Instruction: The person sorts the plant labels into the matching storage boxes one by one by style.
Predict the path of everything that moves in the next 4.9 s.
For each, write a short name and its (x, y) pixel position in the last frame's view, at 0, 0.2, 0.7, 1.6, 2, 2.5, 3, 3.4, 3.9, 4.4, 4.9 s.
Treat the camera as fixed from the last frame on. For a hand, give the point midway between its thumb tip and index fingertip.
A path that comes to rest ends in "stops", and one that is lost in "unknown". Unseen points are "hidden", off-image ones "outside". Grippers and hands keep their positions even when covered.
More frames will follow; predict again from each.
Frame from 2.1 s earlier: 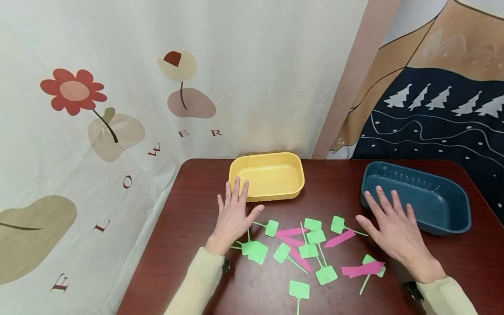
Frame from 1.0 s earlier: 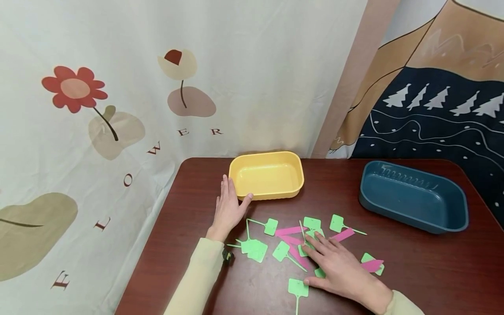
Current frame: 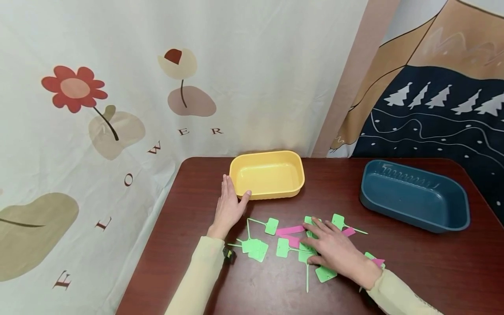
yellow plastic storage box: (267, 174) (267, 174) (267, 174) (267, 174) (268, 175) (273, 179) stops
green T-shaped plant label: (306, 257) (307, 251) (306, 250) (307, 253) (305, 261) (305, 260) (304, 259) (304, 259) (303, 257) (301, 247) (296, 211)
right hand: (298, 254) (299, 248) (300, 262) (312, 262) (312, 261) (313, 262) (312, 261) (312, 261) (311, 260) (308, 254) (302, 220)

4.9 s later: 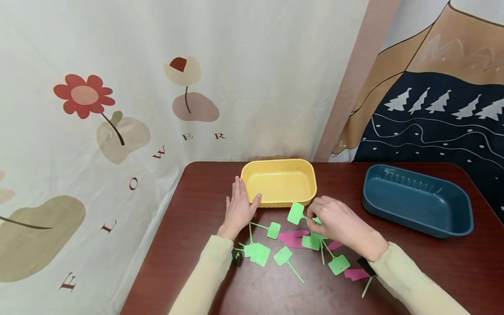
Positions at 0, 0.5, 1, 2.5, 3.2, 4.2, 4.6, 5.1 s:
green T-shaped plant label: (298, 214) (287, 185) (279, 185) (278, 194) stops
right hand: (304, 223) (292, 193) (286, 189) (279, 192) (309, 227) (304, 234) (308, 234) (315, 235)

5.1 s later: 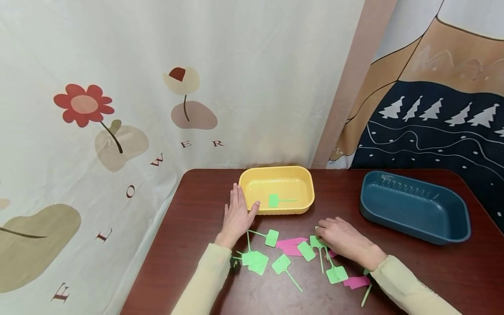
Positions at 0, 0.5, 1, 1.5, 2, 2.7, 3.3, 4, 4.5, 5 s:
green T-shaped plant label: (307, 250) (305, 243) (306, 241) (306, 239) (306, 239) (306, 240) (298, 223) (283, 205) (276, 198) (273, 197)
right hand: (313, 241) (315, 241) (317, 243) (319, 243) (325, 245) (324, 242) (315, 228) (300, 209) (291, 201) (289, 195)

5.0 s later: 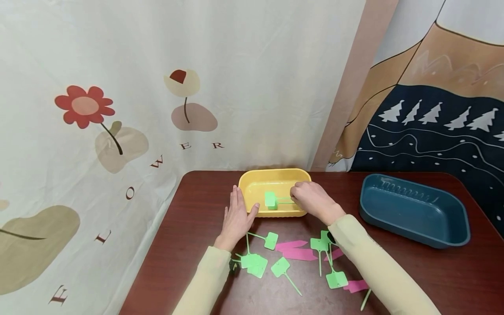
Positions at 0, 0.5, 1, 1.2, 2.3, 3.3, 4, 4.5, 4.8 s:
right hand: (289, 197) (289, 197) (288, 196) (287, 197) (295, 196) (331, 232) (325, 258) (326, 264) (331, 263)

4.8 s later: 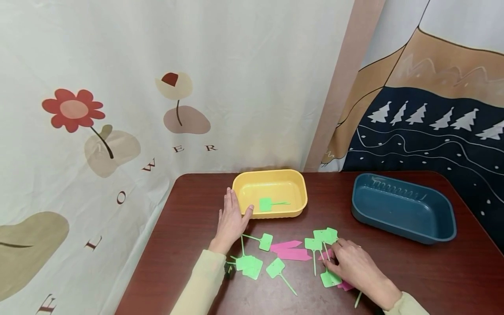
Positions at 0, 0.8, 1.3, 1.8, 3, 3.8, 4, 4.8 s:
green T-shaped plant label: (320, 236) (317, 242) (317, 241) (315, 237) (295, 222) (276, 202) (272, 200) (265, 198)
right hand: (325, 262) (331, 261) (333, 259) (331, 252) (311, 235) (290, 209) (287, 206) (278, 200)

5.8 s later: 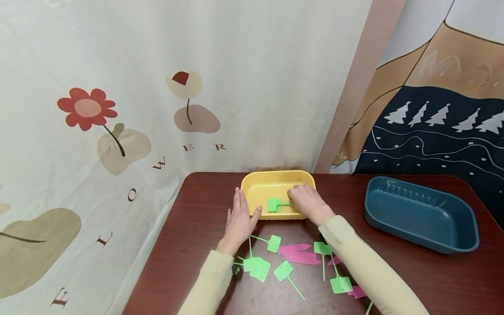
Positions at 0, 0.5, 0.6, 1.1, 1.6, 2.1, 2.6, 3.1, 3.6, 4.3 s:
right hand: (287, 201) (287, 199) (288, 197) (297, 195) (311, 204) (327, 217) (341, 235) (355, 251) (362, 256) (363, 253)

